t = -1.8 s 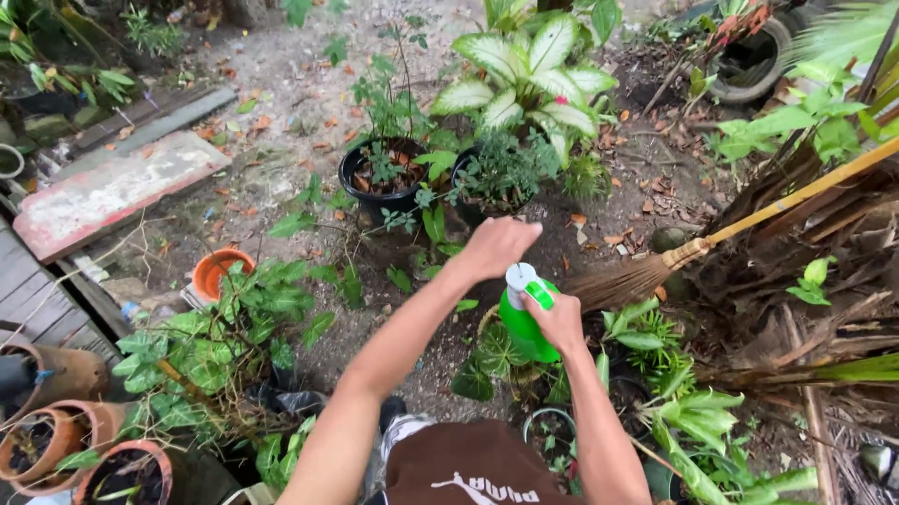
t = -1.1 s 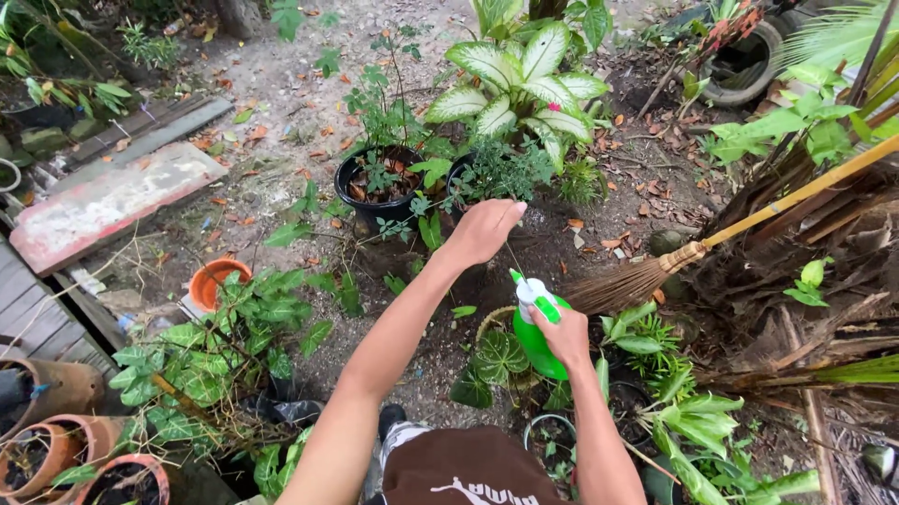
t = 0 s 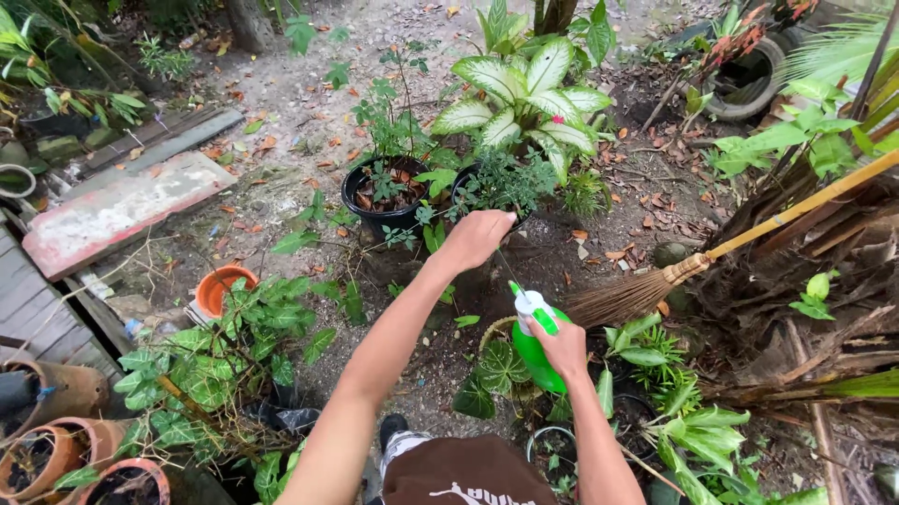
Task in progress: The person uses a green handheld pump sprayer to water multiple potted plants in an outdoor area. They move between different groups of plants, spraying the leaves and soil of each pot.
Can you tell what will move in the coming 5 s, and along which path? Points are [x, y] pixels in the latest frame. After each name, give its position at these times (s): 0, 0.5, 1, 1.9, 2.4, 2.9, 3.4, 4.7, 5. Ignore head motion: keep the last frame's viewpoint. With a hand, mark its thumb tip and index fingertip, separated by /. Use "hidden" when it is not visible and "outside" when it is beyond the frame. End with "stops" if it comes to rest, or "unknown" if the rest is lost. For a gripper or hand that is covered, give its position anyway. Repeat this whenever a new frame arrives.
green pump sprayer: [539, 339] [547, 330] [542, 325] [512, 304] [466, 275] [462, 259] [464, 269] [507, 328] [526, 335]
left hand: [509, 214]/[505, 240] [502, 258]/[510, 255] [519, 299]/[526, 294] [494, 293]/[503, 271] [447, 263]/[459, 240] [437, 256]/[448, 238] [447, 241]/[461, 242] [544, 261]/[550, 269] [562, 266]/[567, 273]
right hand: [528, 321]/[547, 342] [588, 309]/[572, 323] [575, 314]/[564, 317] [540, 296]/[530, 301] [498, 265]/[485, 267] [497, 248]/[482, 252] [499, 262]/[484, 270] [535, 324]/[518, 330] [556, 336]/[540, 338]

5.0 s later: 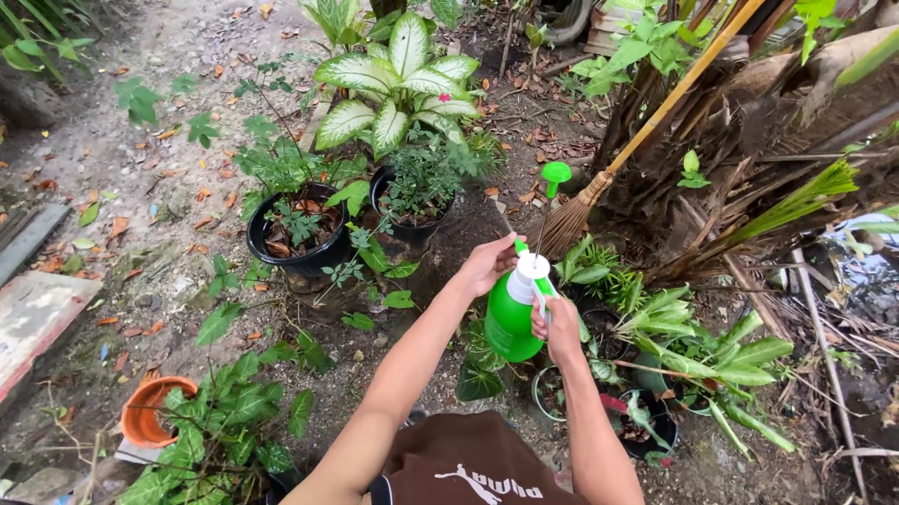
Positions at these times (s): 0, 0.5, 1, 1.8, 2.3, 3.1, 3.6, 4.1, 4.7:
green pump sprayer: [515, 309] [547, 310] [571, 311] [544, 327] [491, 327] [431, 369] [407, 376] [475, 364] [514, 364]
left hand: [516, 233]/[521, 237] [549, 235]/[554, 239] [557, 262]/[559, 259] [465, 292]/[461, 289] [413, 314]/[416, 309] [402, 358]/[418, 368] [379, 367]/[395, 375] [453, 346]/[460, 361] [499, 345]/[501, 356]
right hand: [546, 298]/[534, 307] [581, 296]/[568, 308] [602, 300]/[590, 306] [557, 298]/[551, 311] [500, 294]/[494, 307] [434, 334]/[431, 349] [408, 339]/[406, 357] [495, 327]/[486, 343] [535, 338]/[527, 349]

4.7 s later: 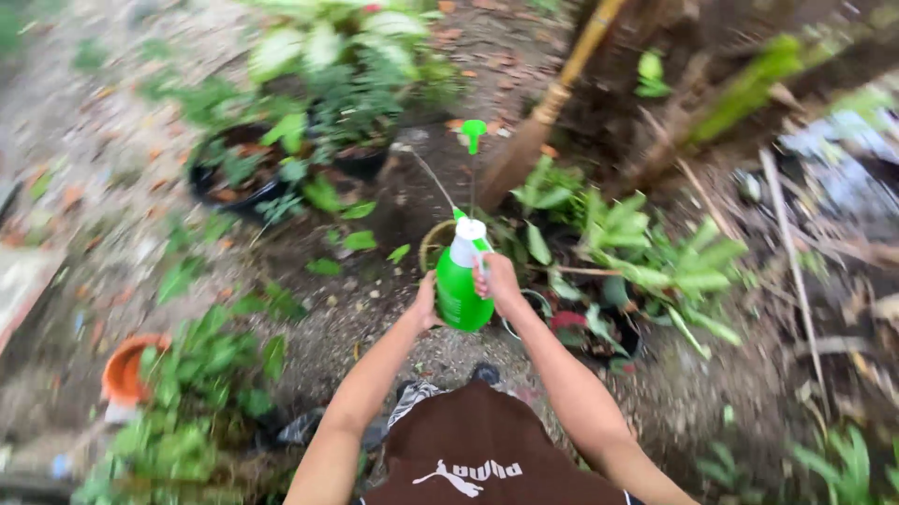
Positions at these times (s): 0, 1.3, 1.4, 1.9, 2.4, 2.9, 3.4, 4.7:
green pump sprayer: [464, 282] [527, 372] [522, 374] [499, 391] [474, 422] [445, 442] [434, 458] [423, 466]
left hand: [446, 264]/[455, 277] [533, 349]/[536, 347] [530, 354]/[534, 351] [516, 366]/[522, 369] [494, 392]/[504, 392] [469, 413]/[478, 412] [456, 426]/[467, 426] [454, 417]/[466, 419]
right hand: [482, 254]/[474, 265] [572, 384]/[557, 378] [569, 387]/[552, 381] [541, 402]/[523, 397] [511, 429]/[496, 424] [483, 452]/[470, 447] [470, 464]/[456, 459] [460, 471]/[447, 467]

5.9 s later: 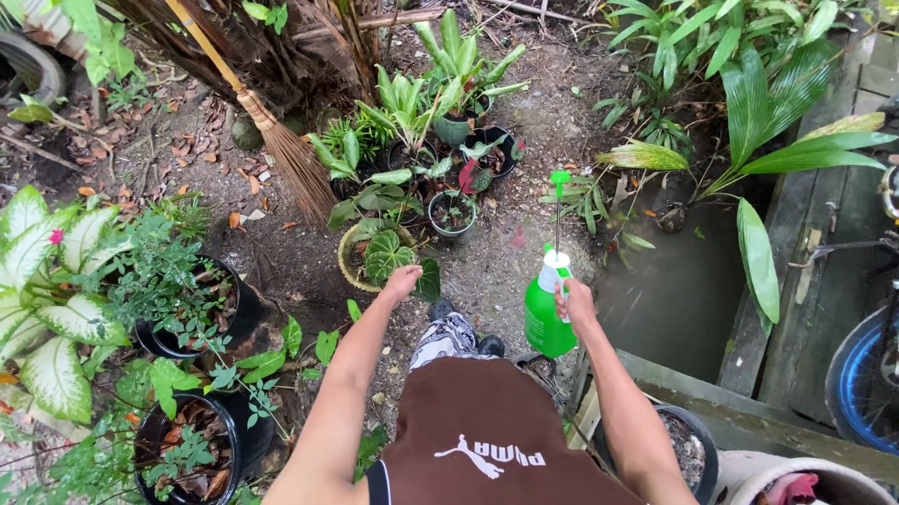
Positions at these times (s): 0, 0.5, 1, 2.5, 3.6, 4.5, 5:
green pump sprayer: [549, 310] [550, 308] [542, 314] [486, 320] [507, 343] [468, 316] [441, 322]
left hand: [423, 270]/[422, 267] [420, 273]/[419, 271] [418, 269]/[417, 265] [361, 278]/[362, 272] [366, 283]/[367, 278] [353, 303]/[353, 299] [340, 317]/[341, 310]
right hand: [563, 280]/[555, 289] [563, 277]/[556, 287] [547, 285]/[543, 297] [493, 291]/[488, 300] [510, 311]/[507, 321] [458, 285]/[459, 299] [420, 291]/[422, 304]

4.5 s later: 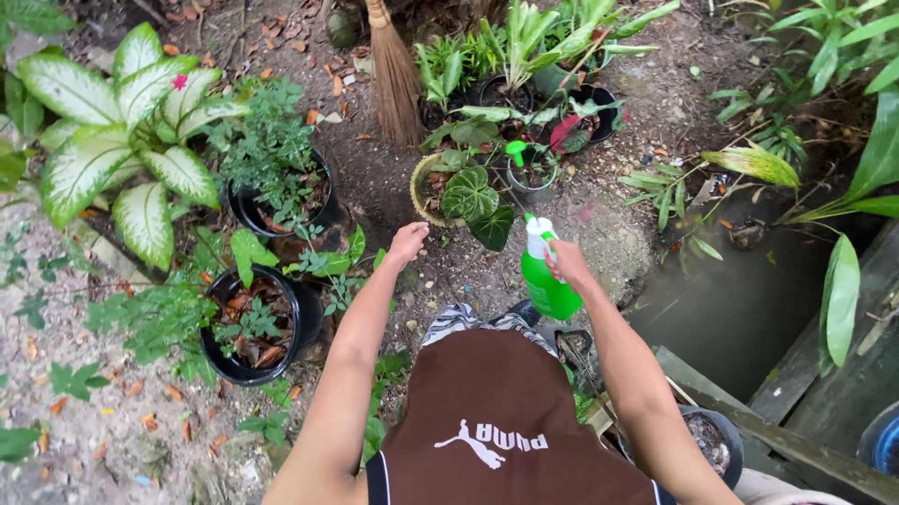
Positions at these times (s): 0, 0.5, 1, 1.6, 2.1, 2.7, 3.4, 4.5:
green pump sprayer: [548, 274] [516, 272] [508, 268] [513, 230] [570, 193] [657, 176] [787, 182] [786, 253]
left hand: [429, 230]/[428, 226] [412, 240]/[412, 234] [404, 239]/[403, 235] [401, 232]/[399, 227] [448, 211]/[445, 207] [515, 172]/[511, 168] [586, 150]/[581, 148] outside
right hand: [547, 241]/[543, 254] [503, 236]/[502, 249] [493, 235]/[492, 246] [510, 183]/[506, 200] [580, 145]/[573, 163] [677, 134]/[666, 145] [844, 171]/[819, 176] [798, 260]/[769, 270]

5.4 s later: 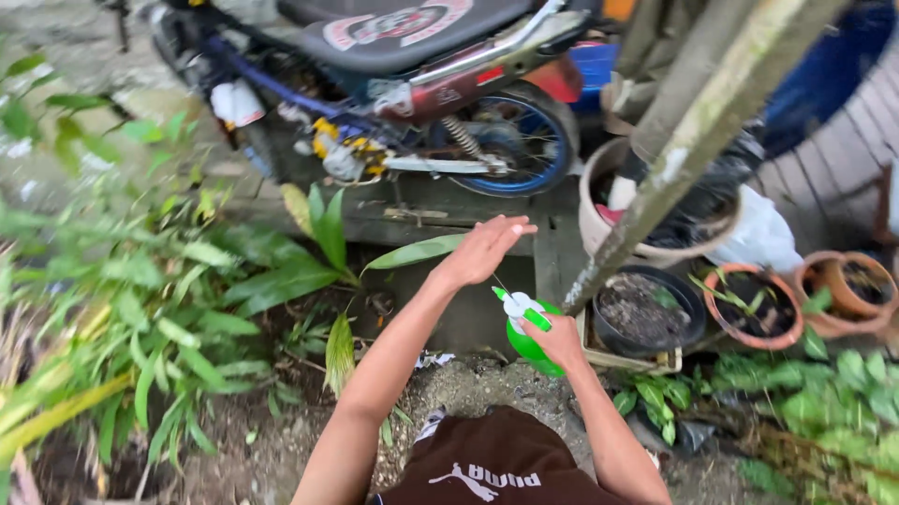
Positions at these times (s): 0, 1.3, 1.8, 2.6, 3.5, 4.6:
green pump sprayer: [534, 334] [514, 439] outside outside outside outside
left hand: [517, 228]/[537, 229] [561, 331]/[579, 335] [609, 465]/[634, 451] outside outside outside
right hand: [521, 321]/[541, 334] [518, 407]/[525, 436] [561, 501]/outside outside outside outside

